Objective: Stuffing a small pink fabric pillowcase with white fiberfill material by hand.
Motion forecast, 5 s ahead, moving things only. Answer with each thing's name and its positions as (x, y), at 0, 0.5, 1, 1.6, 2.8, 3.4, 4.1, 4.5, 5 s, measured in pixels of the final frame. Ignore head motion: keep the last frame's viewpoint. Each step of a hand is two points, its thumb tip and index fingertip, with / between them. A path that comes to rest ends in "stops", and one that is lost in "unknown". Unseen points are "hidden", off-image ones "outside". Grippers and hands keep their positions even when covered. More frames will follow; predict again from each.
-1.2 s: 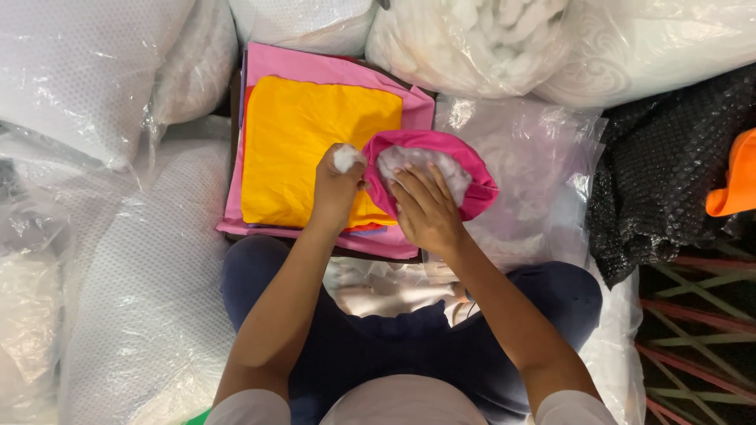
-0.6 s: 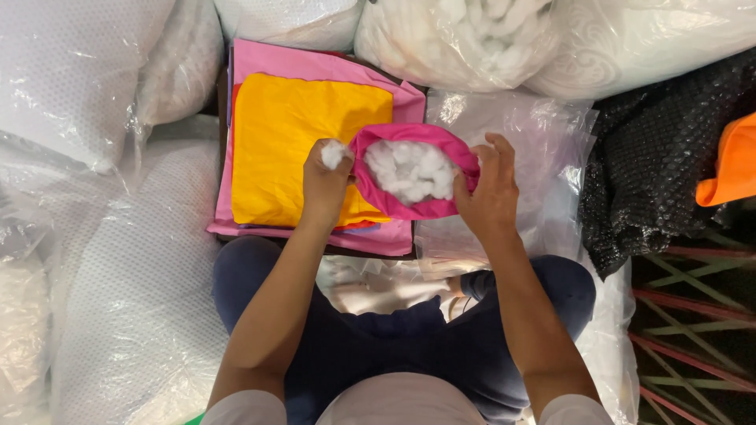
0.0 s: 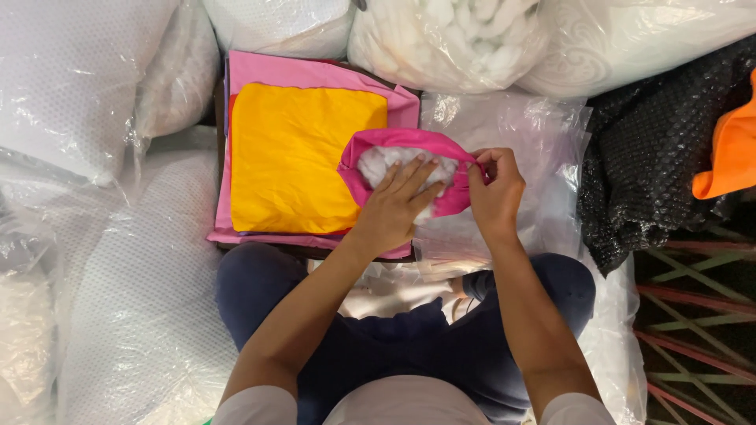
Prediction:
tuft of white fiberfill: (424, 211) (415, 198) (370, 170) (410, 189) (405, 189) (420, 188) hidden hidden hidden
left hand: (410, 204)/(442, 183) (419, 207)/(437, 172) (369, 157)/(396, 137) (405, 195)/(404, 176) (411, 190)/(406, 167) (407, 194)/(401, 188) (400, 169)/(389, 135) (357, 173)/(357, 162) (372, 164)/(349, 154)
right hand: (476, 166)/(482, 164) (455, 170)/(478, 158) (463, 167)/(494, 152) (437, 193)/(444, 188) (434, 194)/(424, 181) (439, 184)/(439, 185) (413, 185)/(413, 162) (394, 189)/(383, 172) (437, 188)/(424, 175)

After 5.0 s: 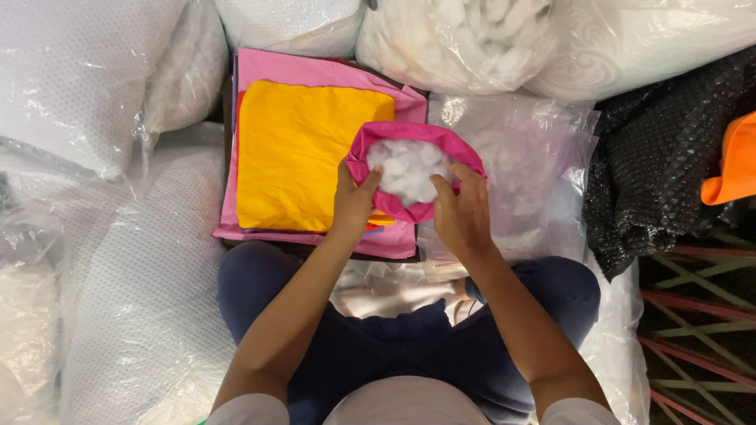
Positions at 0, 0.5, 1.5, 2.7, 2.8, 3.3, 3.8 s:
small pink fabric pillowcase: (415, 170) (420, 165) (430, 164) (424, 168) (423, 166) (416, 167) (418, 170)
left hand: (381, 164)/(357, 154) (371, 167)/(360, 155) (419, 197)/(424, 166) (384, 152)/(379, 151) (376, 149)/(369, 146) (393, 171)/(360, 143) (384, 147)/(371, 138)
right hand: (445, 189)/(433, 176) (469, 172)/(494, 164) (490, 164)/(496, 168) (480, 159)/(485, 156) (477, 159)/(486, 151) (386, 202)/(383, 177) (467, 171)/(475, 157)

